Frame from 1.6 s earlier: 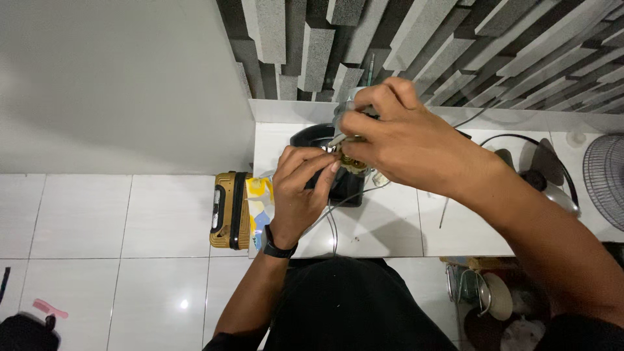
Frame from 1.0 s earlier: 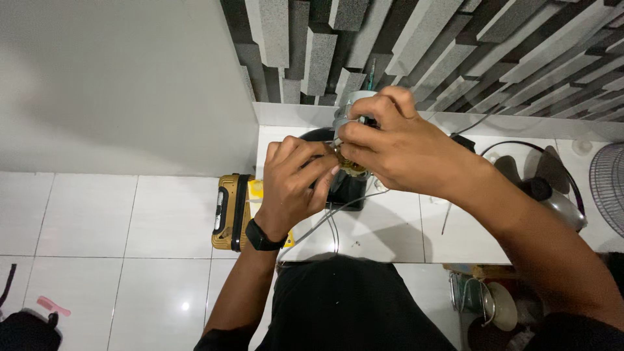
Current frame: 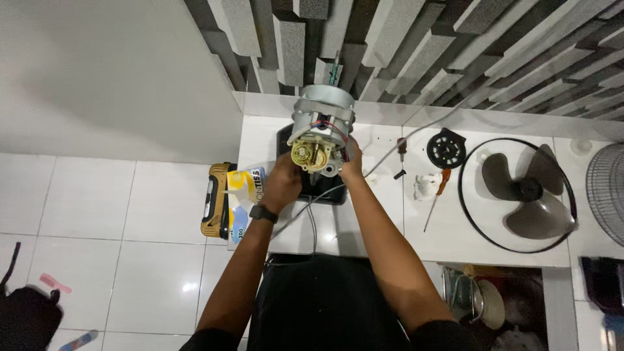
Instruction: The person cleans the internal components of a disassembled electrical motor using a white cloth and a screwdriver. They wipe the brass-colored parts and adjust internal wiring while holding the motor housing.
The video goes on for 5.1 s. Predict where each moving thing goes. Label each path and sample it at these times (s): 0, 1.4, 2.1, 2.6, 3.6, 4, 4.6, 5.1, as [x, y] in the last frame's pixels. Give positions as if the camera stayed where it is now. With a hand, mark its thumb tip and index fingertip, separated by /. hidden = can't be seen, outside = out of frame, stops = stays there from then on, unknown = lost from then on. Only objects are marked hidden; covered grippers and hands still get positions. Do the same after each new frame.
silver fan motor with gearbox: [321, 125] [328, 127] [322, 127] [321, 125] [313, 126] [309, 126] [303, 123] [301, 122]
left hand: [297, 170]/[303, 155] [296, 174]/[297, 143] [297, 172]/[297, 146] [297, 167]/[293, 143] [282, 168]/[279, 158] [281, 169]/[294, 147] [272, 164]/[269, 136] [268, 161]/[267, 132]

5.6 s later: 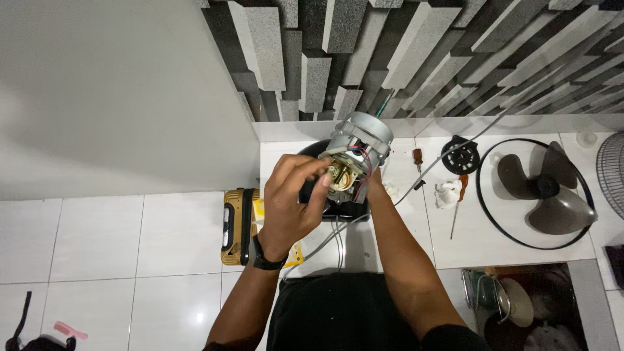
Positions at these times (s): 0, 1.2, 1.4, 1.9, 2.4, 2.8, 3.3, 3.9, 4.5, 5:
left hand: [330, 174]/[328, 162] [330, 167]/[328, 161] [332, 169]/[328, 162] [333, 170]/[330, 161] [331, 170]/[330, 161] [329, 169]/[328, 160] [325, 165]/[326, 158] [320, 166]/[326, 154] [319, 165]/[323, 156] [311, 165]/[318, 155]

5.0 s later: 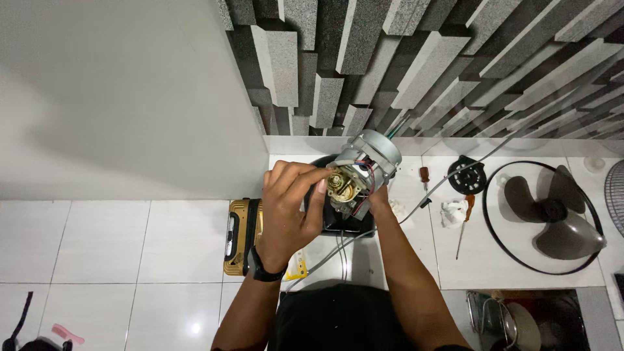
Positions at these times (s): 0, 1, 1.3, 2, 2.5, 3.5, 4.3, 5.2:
left hand: [323, 180]/[330, 171] [333, 184]/[333, 173] [336, 182]/[333, 176] [336, 183]/[335, 176] [338, 187]/[337, 177] [337, 193]/[342, 183] [341, 199]/[344, 190] [355, 199]/[351, 193]

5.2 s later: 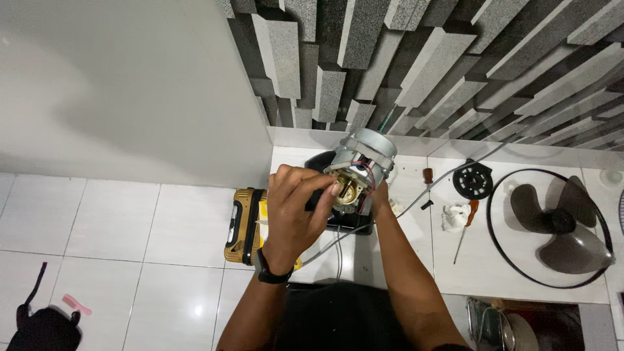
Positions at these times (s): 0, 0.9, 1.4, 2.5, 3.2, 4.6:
gray power cord with plug: [427, 191] [427, 191] [427, 191] [427, 191] [427, 191] outside
left hand: [338, 187]/[334, 180] [358, 203]/[351, 192] [367, 201]/[365, 193] [370, 196]/[364, 191] [349, 205]/[350, 198] outside
right hand: [370, 171]/[365, 167] [375, 168]/[361, 167] [373, 167]/[360, 163] [371, 161]/[363, 158] [375, 160]/[365, 154] outside

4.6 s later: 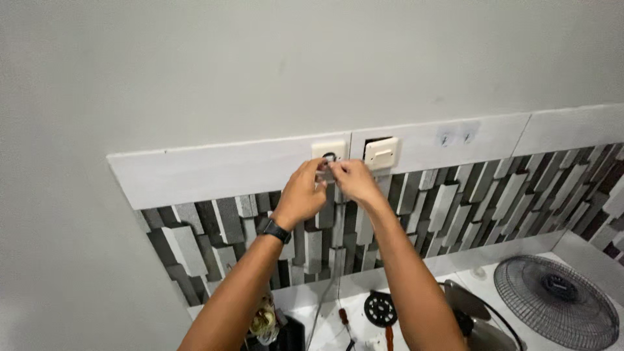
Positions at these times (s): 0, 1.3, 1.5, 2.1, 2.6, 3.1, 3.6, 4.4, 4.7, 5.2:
gray gearbox cover with black capacitor: hidden [329, 350] [329, 350] [329, 350] [329, 350] [329, 350] outside outside outside outside
gray power cord with plug: [331, 174] [387, 291] [377, 348] stops
short brown-handled screwdriver: [343, 318] [343, 318] [343, 318] [343, 318] [343, 318] [414, 318] [373, 341] outside outside [329, 350]
left hand: [325, 182]/[325, 159] outside outside outside outside outside outside outside outside outside
right hand: [331, 163]/[332, 177] [388, 311]/[385, 305] [417, 350]/[412, 343] outside outside [395, 339]/[392, 329] outside/[332, 346] outside outside/[334, 347] outside/[326, 326]

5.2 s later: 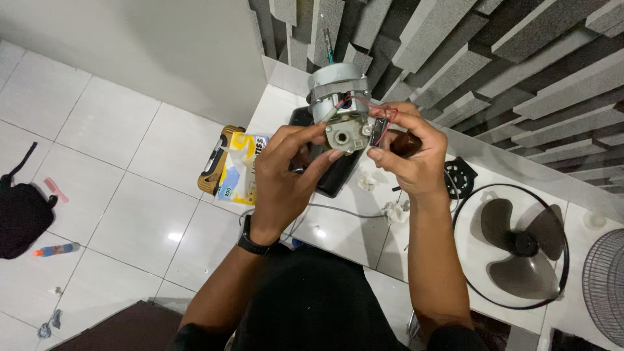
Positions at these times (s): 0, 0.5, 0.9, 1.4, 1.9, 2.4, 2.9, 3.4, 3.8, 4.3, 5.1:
gray gearbox cover with black capacitor: [349, 135] [344, 135] [343, 134] [342, 135] [343, 135] [343, 136] [345, 138] [346, 139] [352, 139] [355, 148] [377, 180]
short brown-handled screwdriver: [405, 144] [399, 143] [398, 143] [396, 144] [396, 144] [394, 146] [395, 148] [397, 151] [404, 149] [405, 154] [421, 169]
left hand: [336, 154]/[324, 122] [331, 153]/[319, 122] [331, 153]/[317, 121] [331, 152]/[318, 120] [330, 152]/[317, 123] [330, 154]/[318, 130] [333, 157]/[320, 132] [333, 158]/[321, 127] [339, 159]/[324, 127] [345, 169]/[324, 141] [372, 201]/[344, 177]
right hand: [371, 151]/[380, 116] [365, 152]/[374, 119] [364, 152]/[374, 118] [364, 152]/[376, 120] [363, 152]/[374, 120] [364, 152]/[373, 120] [364, 155]/[374, 123] [367, 156]/[375, 125] [376, 157]/[388, 121] [378, 163]/[389, 126] [395, 171]/[400, 149]

